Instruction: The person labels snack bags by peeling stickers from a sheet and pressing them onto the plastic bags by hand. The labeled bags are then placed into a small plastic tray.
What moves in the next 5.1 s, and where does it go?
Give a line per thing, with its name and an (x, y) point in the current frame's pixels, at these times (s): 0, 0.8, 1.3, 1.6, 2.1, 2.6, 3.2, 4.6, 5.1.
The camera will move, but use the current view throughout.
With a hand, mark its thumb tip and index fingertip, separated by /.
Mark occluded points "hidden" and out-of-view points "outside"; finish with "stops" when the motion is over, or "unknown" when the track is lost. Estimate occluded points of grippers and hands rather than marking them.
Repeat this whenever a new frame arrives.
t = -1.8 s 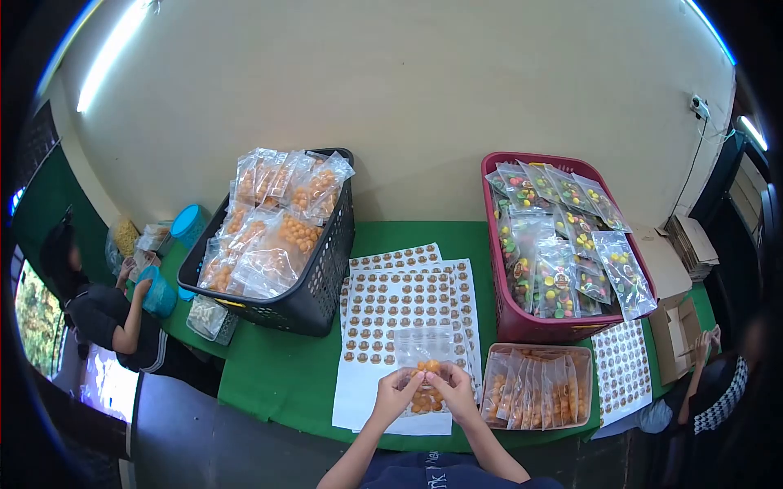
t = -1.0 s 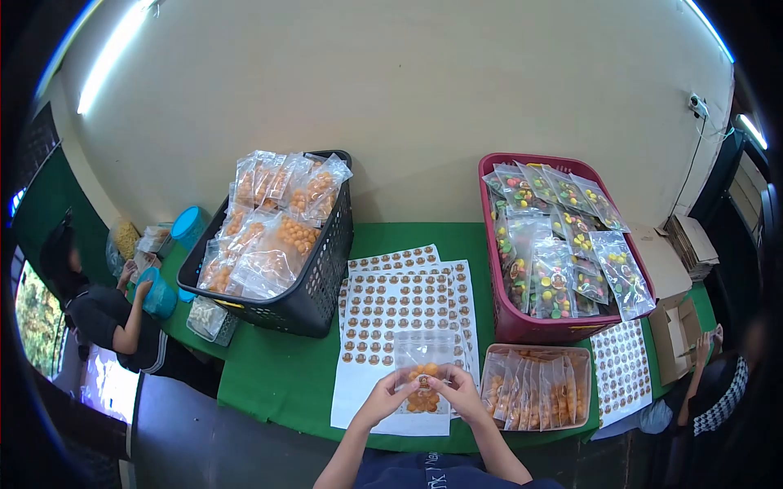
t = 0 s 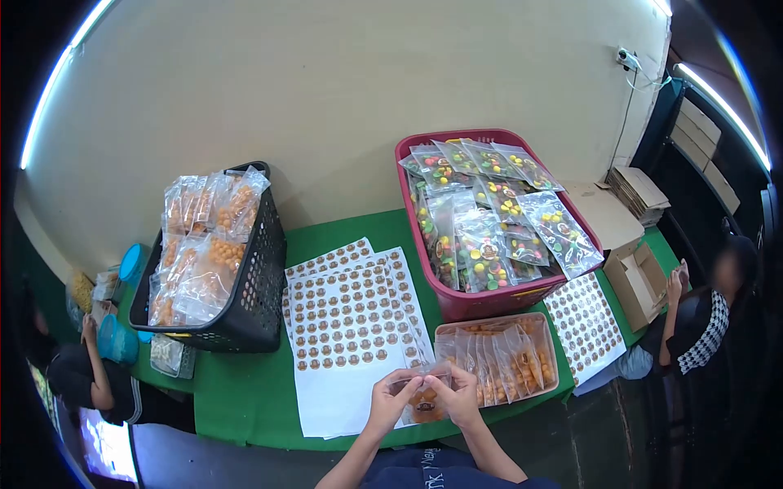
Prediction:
clear bag of orange snack balls: (426, 396) (408, 383) (390, 379) (385, 399) (351, 413) (319, 424) (333, 416) (556, 351) (542, 355)
left hand: (419, 381)/(420, 378) (385, 370)/(389, 364) (379, 372)/(377, 363) (377, 382)/(383, 382) (325, 386)/(334, 387) (314, 399)/(317, 403) (314, 394)/(329, 402) (544, 364)/(522, 345) (536, 368)/(521, 350)
right hand: (429, 380)/(428, 378) (435, 368)/(433, 364) (397, 378)/(406, 356) (396, 388)/(395, 383) (357, 390)/(354, 386) (318, 399)/(317, 398) (352, 397)/(349, 394) (559, 363)/(566, 357) (547, 363)/(554, 353)

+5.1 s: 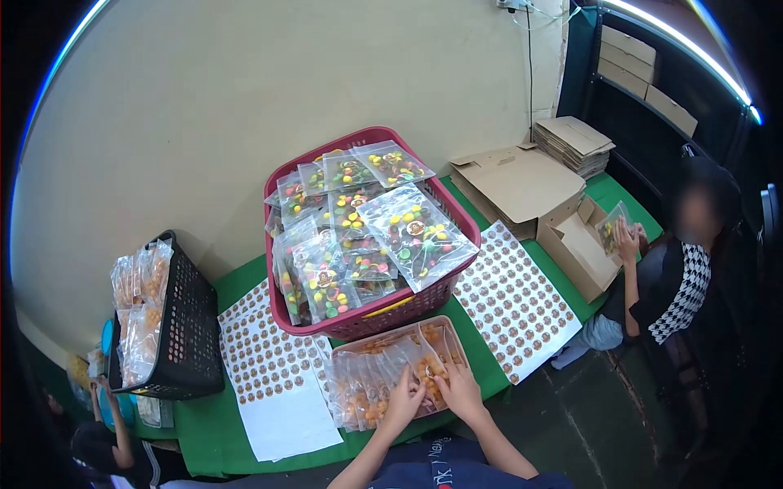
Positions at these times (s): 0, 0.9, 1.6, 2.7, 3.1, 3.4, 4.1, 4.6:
clear bag of orange snack balls: hidden hidden (110, 337) (126, 339) (92, 356) (186, 423) (201, 430) (200, 429)
left hand: (424, 385)/(408, 366) (406, 391)/(394, 370) (242, 413)/(241, 401) (131, 340)/(123, 335) (107, 368)/(100, 364) (202, 450)/(199, 436) (212, 446)/(220, 449) (217, 449)/(224, 454)
right hand: (436, 379)/(447, 365) (427, 391)/(447, 361) (310, 400)/(311, 384) (232, 444)/(233, 429) (227, 447)/(229, 434) (199, 437)/(202, 439) (218, 442)/(223, 449) (222, 447)/(226, 450)

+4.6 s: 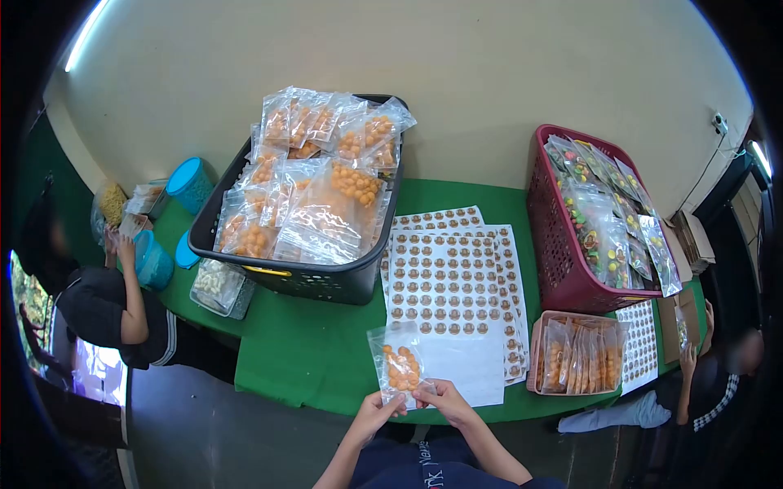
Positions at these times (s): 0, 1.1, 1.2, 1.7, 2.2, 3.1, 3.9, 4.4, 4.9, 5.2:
clear bag of orange snack balls: (399, 364) (362, 374) (350, 376) (314, 381) (320, 378) (335, 382) (381, 386) (396, 387) (404, 385) (416, 383)
round brown label sticker: (482, 328) (482, 328) (482, 328) (481, 329) (480, 331) (472, 359) (381, 401) (394, 400) (400, 401) (416, 400)
left hand: (402, 395)/(404, 401) (370, 379)/(372, 371) (357, 382)/(359, 372) (318, 383)/(319, 375) (322, 379)/(326, 372) (339, 383)/(339, 371) (373, 384)/(385, 379) (396, 390)/(398, 377) (404, 396)/(405, 380) (411, 384)/(411, 374)
right hand: (416, 394)/(414, 397) (443, 345)/(443, 342) (473, 330)/(479, 327) (481, 333)/(485, 327) (481, 336)/(485, 328) (471, 357)/(473, 353) (398, 391)/(400, 377) (404, 392)/(417, 372) (408, 382)/(413, 377) (421, 382)/(421, 376)

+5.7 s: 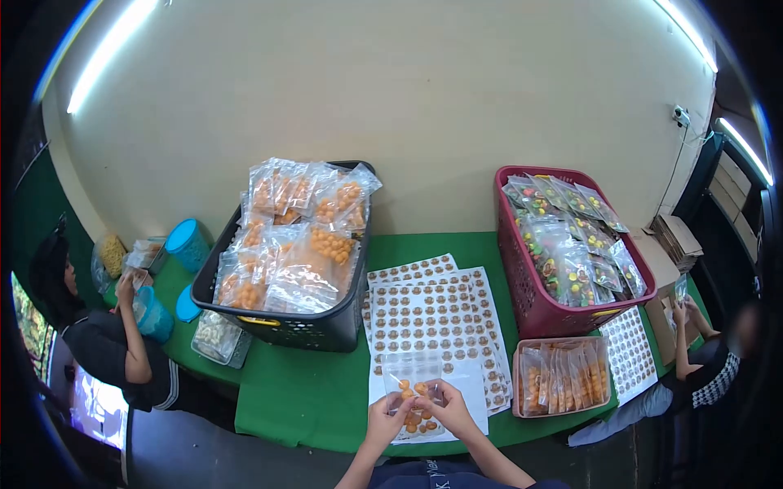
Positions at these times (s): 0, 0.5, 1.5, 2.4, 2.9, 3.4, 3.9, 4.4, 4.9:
clear bag of orange snack balls: (414, 395) (490, 371) (536, 381) (546, 383) (547, 379) (560, 373) (570, 387) (579, 385) (591, 381)
round brown label sticker: (414, 402) (489, 379) (538, 385) (549, 390) (549, 385) (562, 382) (572, 394) (579, 391) (590, 388)
left hand: (410, 399)/(407, 398) (482, 383)/(480, 383) (537, 395)/(531, 391) (542, 392)/(540, 392) (543, 390)/(541, 391) (551, 376)/(546, 376) (563, 373)/(561, 371) (575, 371)/(571, 368) (581, 370)/(579, 369)
right hand: (419, 395)/(419, 391) (493, 380)/(492, 369) (547, 378)/(544, 378) (557, 384)/(553, 381) (561, 388)/(555, 377) (570, 383)/(566, 371) (577, 370)/(572, 368) (585, 367)/(581, 366) (598, 359)/(599, 361)

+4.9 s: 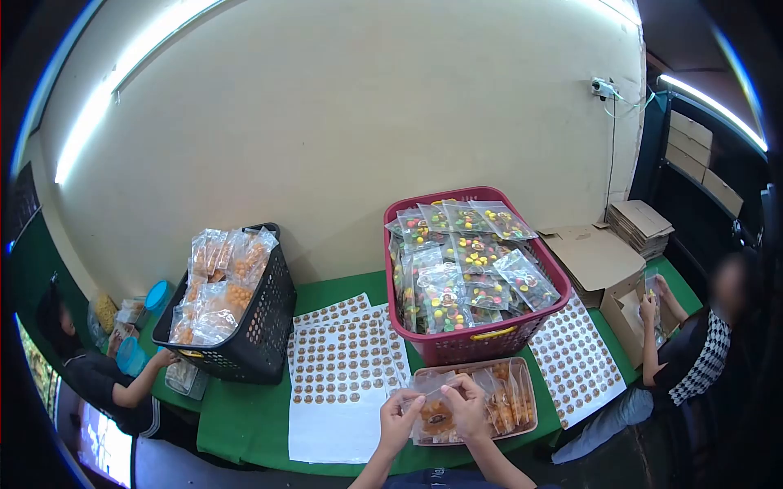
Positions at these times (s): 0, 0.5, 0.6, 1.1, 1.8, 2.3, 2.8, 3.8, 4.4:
clear bag of orange snack balls: (436, 412) (434, 412) (429, 414) (388, 401) (386, 453) (417, 476) (429, 470) (519, 396) (517, 389)
left hand: (420, 400)/(420, 398) (406, 396)/(419, 393) (400, 397)/(413, 392) (392, 412)/(377, 389) (381, 440)/(379, 435) (393, 460)/(401, 458) (401, 454)/(409, 444) (426, 421)/(407, 406) (429, 423)/(406, 409)
right hand: (444, 389)/(445, 391) (450, 387)/(443, 388) (445, 388)/(437, 390) (387, 411)/(384, 398) (392, 438)/(390, 434) (433, 460)/(429, 459) (438, 479)/(435, 470) (525, 400)/(534, 393) (510, 403)/(531, 383)

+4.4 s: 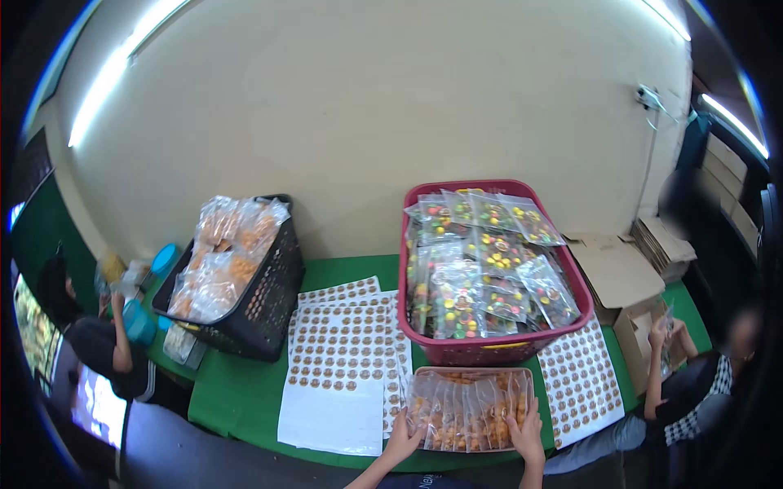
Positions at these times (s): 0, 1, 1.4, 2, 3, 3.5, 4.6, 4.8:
clear bag of orange snack balls: hidden (203, 279) (203, 279) (203, 279) (207, 277) (214, 276) (205, 280) (183, 255)
left hand: (423, 428)/(401, 409) (249, 401)/(238, 391) (196, 355)/(190, 346) (190, 291)/(187, 281) (202, 298)/(202, 292) (205, 299)/(206, 293) (204, 292)/(206, 291) (174, 273)/(176, 270)
right hand: (510, 420)/(534, 401) (335, 407)/(340, 389) (270, 372)/(279, 380) (243, 385)/(249, 383) (109, 333)/(113, 317) (132, 360)/(127, 345) (258, 382)/(259, 379) (245, 373)/(246, 370)

